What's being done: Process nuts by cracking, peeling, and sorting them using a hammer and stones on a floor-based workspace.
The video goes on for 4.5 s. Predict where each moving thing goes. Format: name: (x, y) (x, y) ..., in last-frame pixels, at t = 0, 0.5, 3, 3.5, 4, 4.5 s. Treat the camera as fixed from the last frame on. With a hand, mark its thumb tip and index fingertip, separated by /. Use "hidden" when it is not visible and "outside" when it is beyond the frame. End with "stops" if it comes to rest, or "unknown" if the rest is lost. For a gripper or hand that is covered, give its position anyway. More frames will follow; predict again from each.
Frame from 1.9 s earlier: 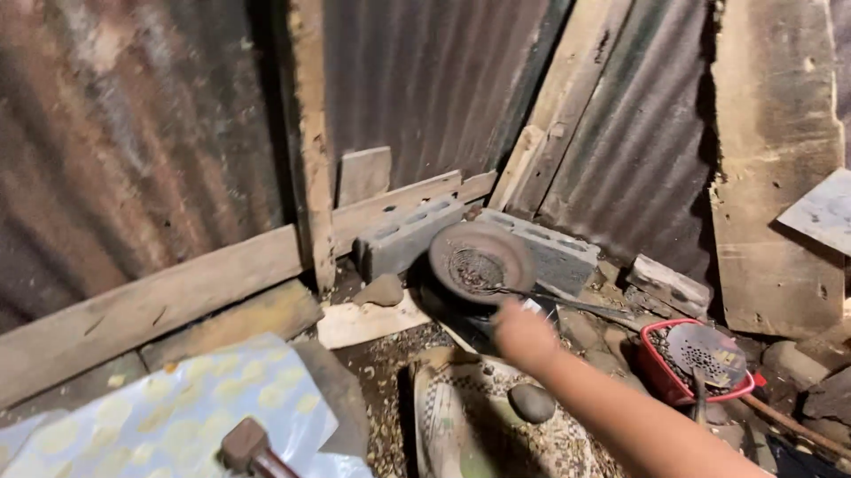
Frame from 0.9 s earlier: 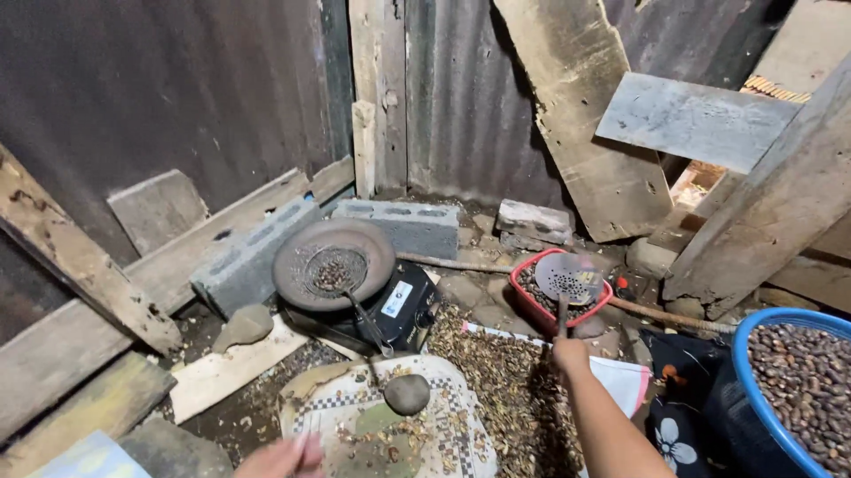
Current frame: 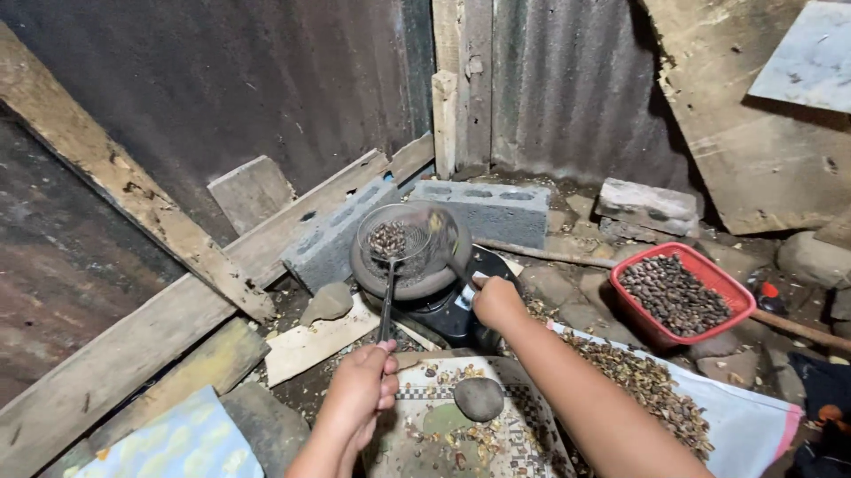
wire mesh strainer with long handle: (392, 255) (374, 265) (395, 277) stops
perforated metal skimmer with wooden handle: (445, 247) (431, 248) (677, 308) (697, 304) (697, 308) (622, 269)
scoop of dark unshelled nuts: hidden hidden hidden (704, 294) (687, 291) (594, 260)
left hand: (385, 347)/(397, 349) (357, 352)/(368, 357) unknown
right hand: (478, 295)/(471, 280) (458, 298)/(453, 292) (685, 367)/(685, 363) (713, 386)/(707, 365) (734, 388)/(725, 383) (695, 361)/(681, 341)

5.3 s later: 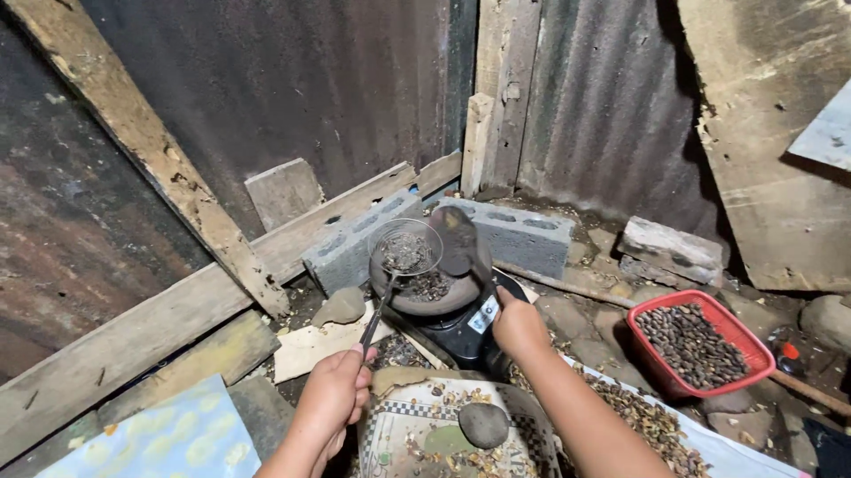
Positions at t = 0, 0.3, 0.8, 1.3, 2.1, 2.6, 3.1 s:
wire mesh strainer with long handle: (399, 264) (398, 264) (400, 256) (407, 270) (425, 282) stops
perforated metal skimmer with wooden handle: (459, 248) (435, 282) (432, 264) (466, 240) (700, 330) stops
scoop of dark unshelled nuts: (425, 284) (417, 276) (407, 242) (415, 258) (425, 267) stops
left hand: (358, 349)/(376, 357) (350, 348)/(370, 356) (338, 344)/(360, 355) (359, 344)/(379, 354) (389, 377)/(414, 395) outside/(380, 461) outside
right hand: (499, 312)/(497, 292) (482, 321)/(477, 315) (483, 318)/(478, 296) (510, 316)/(506, 289) (613, 393)/(602, 389) (514, 347)/(518, 363) (448, 431)/(447, 424)

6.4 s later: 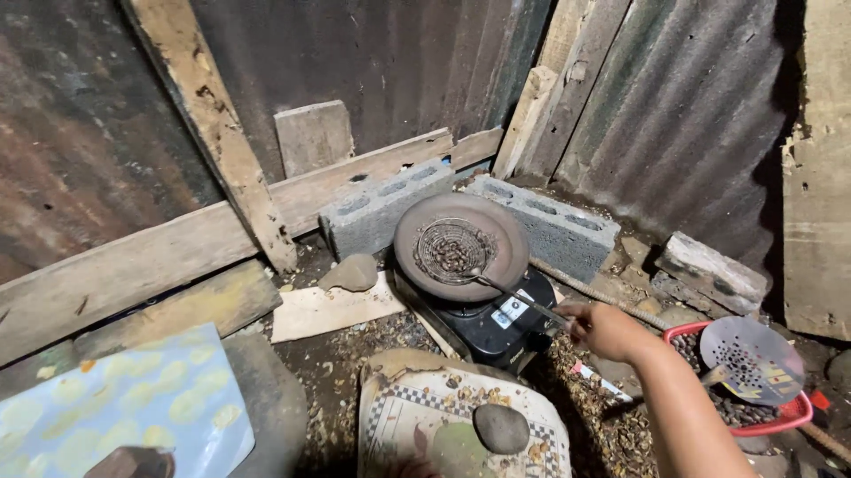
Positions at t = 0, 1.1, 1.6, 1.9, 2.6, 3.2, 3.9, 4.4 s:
round grey stone: (501, 428) (501, 428) (501, 428) (501, 416) (484, 451) (481, 453) (472, 459) (475, 443)
right hand: (566, 324)/(555, 311) (459, 254)/(456, 253) outside/(506, 453) (499, 444)/(493, 407) (481, 469)/(485, 432) outside/(474, 440) outside/(465, 440) (469, 455)/(473, 421)

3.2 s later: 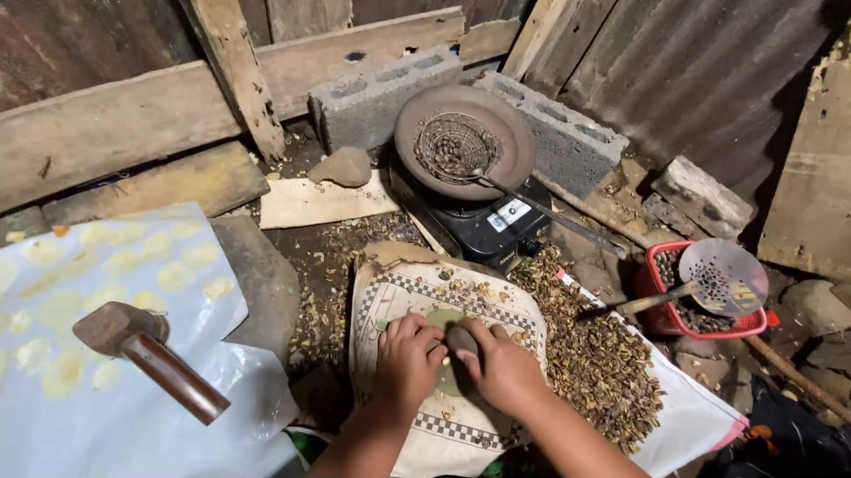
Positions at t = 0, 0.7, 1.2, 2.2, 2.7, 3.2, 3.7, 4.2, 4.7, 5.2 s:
round grey stone: (463, 341) (454, 346) (457, 333) (450, 335) (435, 339) (426, 335) (444, 329) (424, 341) (490, 333) (471, 334)
small handful of nuts: hidden hidden hidden hidden hidden hidden (393, 340) (424, 350) (459, 361) (459, 361)
left hand: (440, 351)/(440, 333) (428, 346)/(428, 335) (413, 351)/(419, 330) (410, 355)/(415, 335) (411, 356)/(411, 330) (400, 352)/(395, 329) (400, 353)/(395, 333) (397, 346)/(396, 337) (451, 354)/(450, 337) (427, 344)/(440, 333)
right hand: (459, 359)/(460, 327) (454, 359)/(451, 327) (453, 339)/(460, 312) (447, 342)/(453, 319) (436, 354)/(435, 326) (429, 351)/(425, 320) (445, 335)/(453, 307) (421, 350)/(419, 320) (489, 344)/(496, 315) (471, 339)/(481, 313)

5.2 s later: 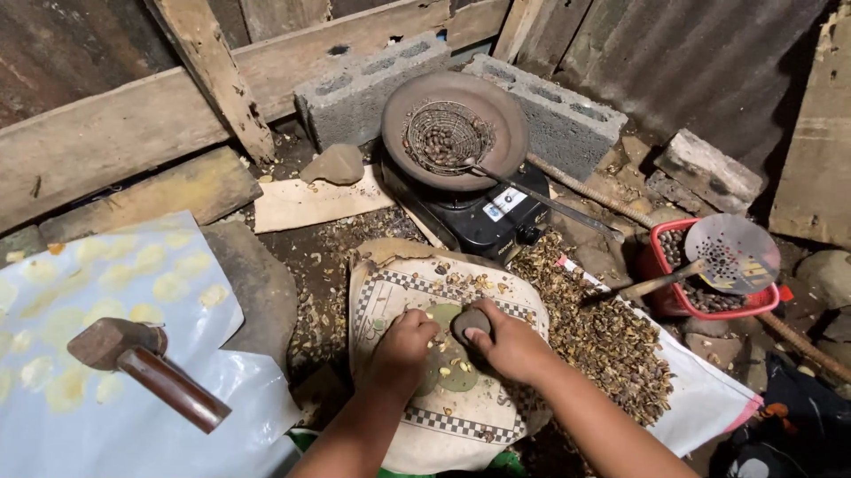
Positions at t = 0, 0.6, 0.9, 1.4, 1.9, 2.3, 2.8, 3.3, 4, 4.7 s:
round grey stone: (471, 327) (463, 331) (448, 323) (500, 315) stops
small handful of nuts: (451, 361) (451, 361) (451, 361) (451, 361) (451, 361) (429, 357) (427, 363) (432, 358) (387, 366) hidden
left hand: (425, 340)/(438, 327) (445, 372)/(403, 317) (447, 374)/(405, 317) (419, 349)/(409, 321) (424, 344)/(421, 329) (419, 347)/(423, 335) (423, 359)/(422, 349) (422, 356)/(424, 340) (375, 338)/(383, 346) (393, 345)/(401, 355)
right hand: (469, 332)/(478, 305) (462, 346)/(460, 314) (448, 344)/(436, 316) (498, 342)/(483, 302) (471, 348)/(472, 341) (465, 363)/(468, 356) (447, 371)/(447, 371) (458, 352)/(455, 350) (427, 369)/(429, 355) (454, 348)/(449, 348)

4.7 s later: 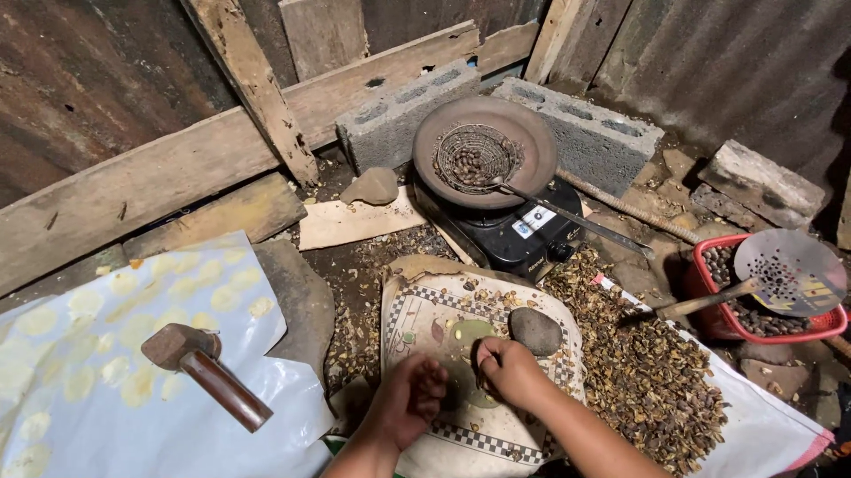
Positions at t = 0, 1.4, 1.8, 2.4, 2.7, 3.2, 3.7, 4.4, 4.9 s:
hammer with short brown handle: (199, 365) (199, 365) (199, 365) (167, 346) (183, 366) (178, 364) (54, 398) (39, 361) (55, 389)
small handful of nuts: hidden (415, 374) (141, 327) (70, 412) (35, 454) hidden hidden hidden hidden
left hand: (423, 357)/(430, 367) (418, 346)/(430, 338) (167, 311)/(180, 308) (94, 431)/(83, 421) (86, 442)/(73, 430) (88, 429)/(84, 432) (101, 416)/(96, 408) (134, 400)/(125, 385) (55, 462)/(52, 446)
right hand: (483, 363)/(478, 363) (453, 318)/(451, 313) (287, 345)/(298, 322) (191, 357)/(219, 335) (209, 378)/(229, 347) (205, 365)/(219, 328) (102, 386)/(123, 363) (82, 373)/(125, 360) (96, 392)/(134, 369)

